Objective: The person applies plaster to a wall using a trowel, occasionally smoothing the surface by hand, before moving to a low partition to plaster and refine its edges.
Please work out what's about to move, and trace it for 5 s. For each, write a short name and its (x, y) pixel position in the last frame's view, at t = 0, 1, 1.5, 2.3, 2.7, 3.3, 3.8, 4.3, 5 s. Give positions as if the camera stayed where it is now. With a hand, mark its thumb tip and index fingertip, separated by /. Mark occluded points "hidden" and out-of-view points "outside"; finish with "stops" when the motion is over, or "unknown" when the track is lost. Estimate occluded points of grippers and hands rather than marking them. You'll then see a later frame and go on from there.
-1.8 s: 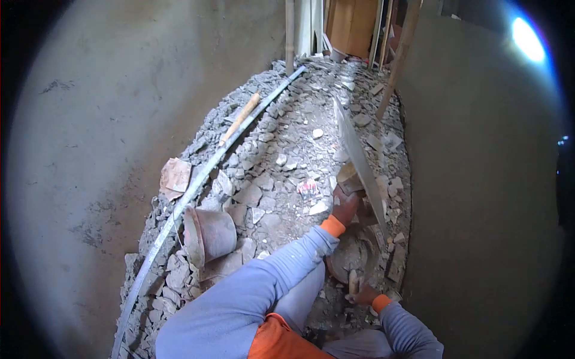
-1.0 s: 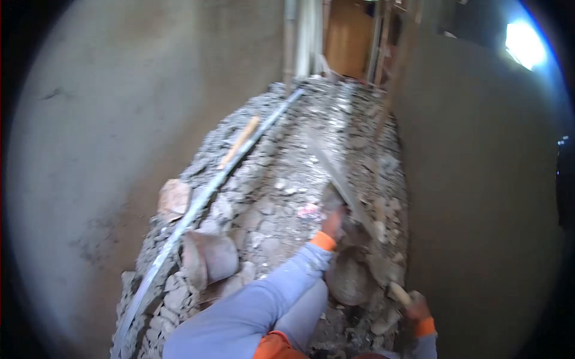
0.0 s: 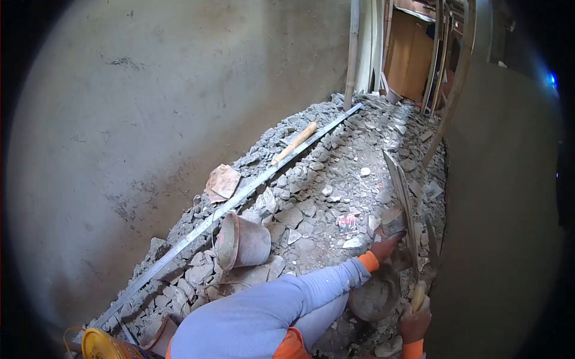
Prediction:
large wooden plastering float: (402, 215) (362, 190) (369, 194) (376, 196) (381, 196) (425, 230) (479, 286) hidden hidden
wooden-handled trowel: (429, 269) (423, 280) (411, 281) (425, 286) (379, 306) (371, 313) stops
left hand: (394, 243)/(404, 233) (374, 213)/(371, 197) (384, 221)/(383, 206) (375, 210)/(376, 206) (383, 209)/(376, 202) (426, 255)/(421, 238) (474, 311)/(461, 292) (513, 298)/(504, 265) (219, 231)/(223, 230)
right hand: (407, 304)/(421, 295) (409, 321)/(420, 320) (392, 322)/(403, 317) (411, 331)/(423, 325) (379, 324)/(383, 322) (406, 303)/(426, 289) (435, 317)/(446, 298) unknown

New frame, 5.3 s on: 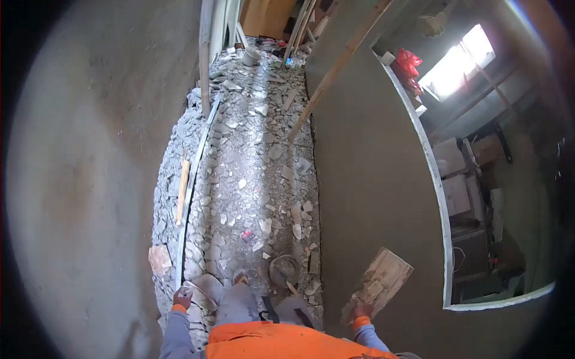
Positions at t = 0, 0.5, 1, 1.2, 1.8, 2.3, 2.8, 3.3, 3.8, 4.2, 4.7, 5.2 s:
large wooden plastering float: (380, 284) (377, 299) (365, 236) (368, 230) (342, 280) (284, 269) (263, 251) (309, 272) (301, 267) (275, 233) (323, 190) (392, 207)
left hand: (192, 295)/(189, 293) (197, 266)/(194, 264) (179, 212)/(177, 208) (181, 202)/(180, 201) (223, 145)/(224, 144) (299, 109)/(305, 114) (306, 121)/(308, 125) (281, 116)/(283, 118) (330, 103)/(328, 104) (405, 93)/(408, 94) (415, 117)/(421, 120) (415, 114)/(420, 120)
right hand: (352, 299)/(362, 297) (352, 312)/(357, 317) (345, 245)/(351, 252) (343, 245)/(353, 249) (322, 272)/(324, 283) (273, 242)/(256, 257) (258, 226)/(247, 232) (297, 251)/(289, 262) (285, 250)/(280, 263) (259, 217)/(256, 230) (313, 172)/(309, 183) (384, 199)/(391, 211)

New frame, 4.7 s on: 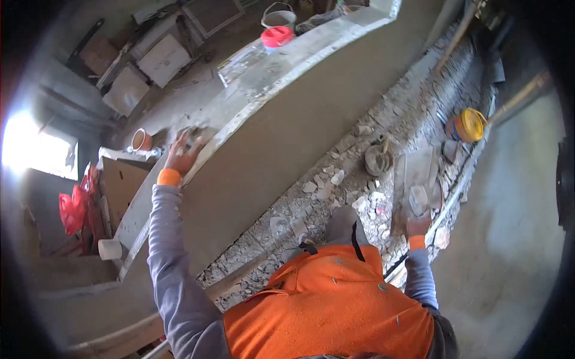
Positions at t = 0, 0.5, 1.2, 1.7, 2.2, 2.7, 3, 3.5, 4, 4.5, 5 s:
large wooden plastering float: (417, 188) (375, 113) (353, 80) (252, 156) (274, 135) (234, 167) (269, 126) (367, 69) (269, 141) (248, 188) (278, 164)
right hand: (410, 208)/(421, 203) (374, 126)/(382, 112) (346, 94)/(352, 87) (261, 173)/(257, 162) (289, 145)/(292, 134) (255, 176)/(256, 161) (279, 148)/(289, 137) (367, 75)/(373, 71) (273, 154)/(269, 147) (264, 194)/(265, 178) (295, 169)/(291, 152)

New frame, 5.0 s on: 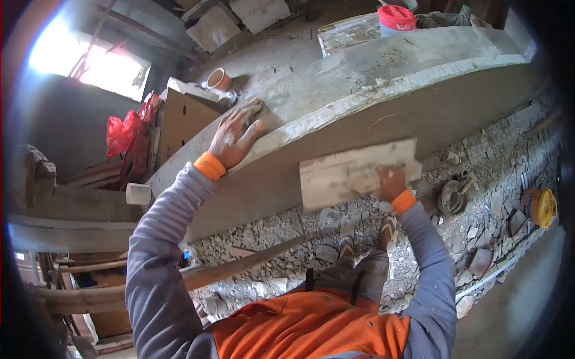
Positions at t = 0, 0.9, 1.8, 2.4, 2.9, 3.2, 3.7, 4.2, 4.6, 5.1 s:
large wooden plastering float: (358, 173) (319, 182) (356, 137) (474, 111) (270, 198) (387, 164) (291, 177) (436, 111) (517, 124) (463, 262)
left hand: (261, 126)/(257, 106) (261, 124)/(259, 106) (261, 125)/(261, 107) (266, 124)/(264, 103) (256, 124)/(256, 105) (255, 125)/(252, 105) (253, 120)/(258, 107) (263, 119)/(265, 102) (270, 116)/(265, 96) (256, 115)/(248, 86)
right hand: (374, 188)/(377, 166) (328, 201)/(332, 182) (354, 166)/(370, 161) (474, 119)/(479, 113) (293, 212)/(295, 196) (362, 196)/(372, 181) (293, 203)/(296, 187) (424, 137)/(435, 125) (502, 134)/(511, 134) (457, 277)/(459, 283)

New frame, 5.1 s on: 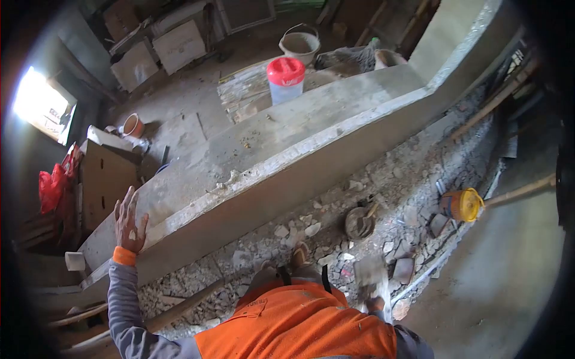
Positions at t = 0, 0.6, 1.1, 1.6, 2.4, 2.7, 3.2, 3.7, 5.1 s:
large wooden plastering float: (372, 283) (386, 273) (387, 266) (387, 258) (385, 295) (386, 291) (386, 287) (384, 292) (378, 296)
left hand: (143, 216)/(134, 193) (224, 275)/(220, 270) (134, 296)/(139, 287) (128, 293)/(131, 281) (135, 288)/(143, 280) (135, 288)/(144, 279) (136, 287)/(143, 279) (132, 301)/(135, 298) (97, 294)/(79, 287)
right hand: (369, 297)/(373, 301) (370, 288)/(379, 292) (355, 249)/(367, 247) (366, 271)/(376, 271) (371, 312)/(376, 316) (371, 309)/(377, 312) (370, 305)/(376, 309) (369, 306)/(375, 309) (360, 310)/(370, 313)

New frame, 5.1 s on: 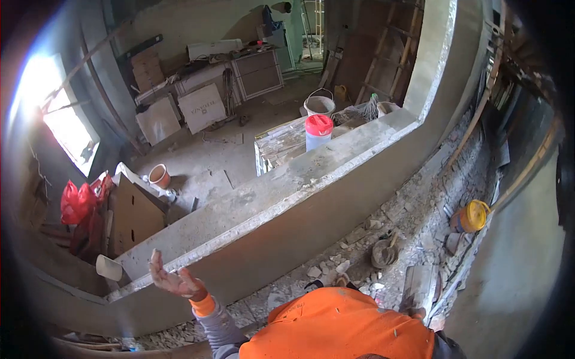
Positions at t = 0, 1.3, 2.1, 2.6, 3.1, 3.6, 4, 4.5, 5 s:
large wooden plastering float: (420, 292) (423, 297) (420, 279) (402, 252) (384, 259) (386, 257) stops
left hand: (180, 267)/(151, 261) (232, 220)/(212, 205) (232, 211)/(216, 199) (251, 190)/(229, 188) (276, 174)/(257, 166) unknown
right hand: (408, 309)/(416, 310) (413, 312)/(419, 315) (414, 295)/(422, 295) (406, 254)/(412, 252) (389, 254)/(391, 251) unknown

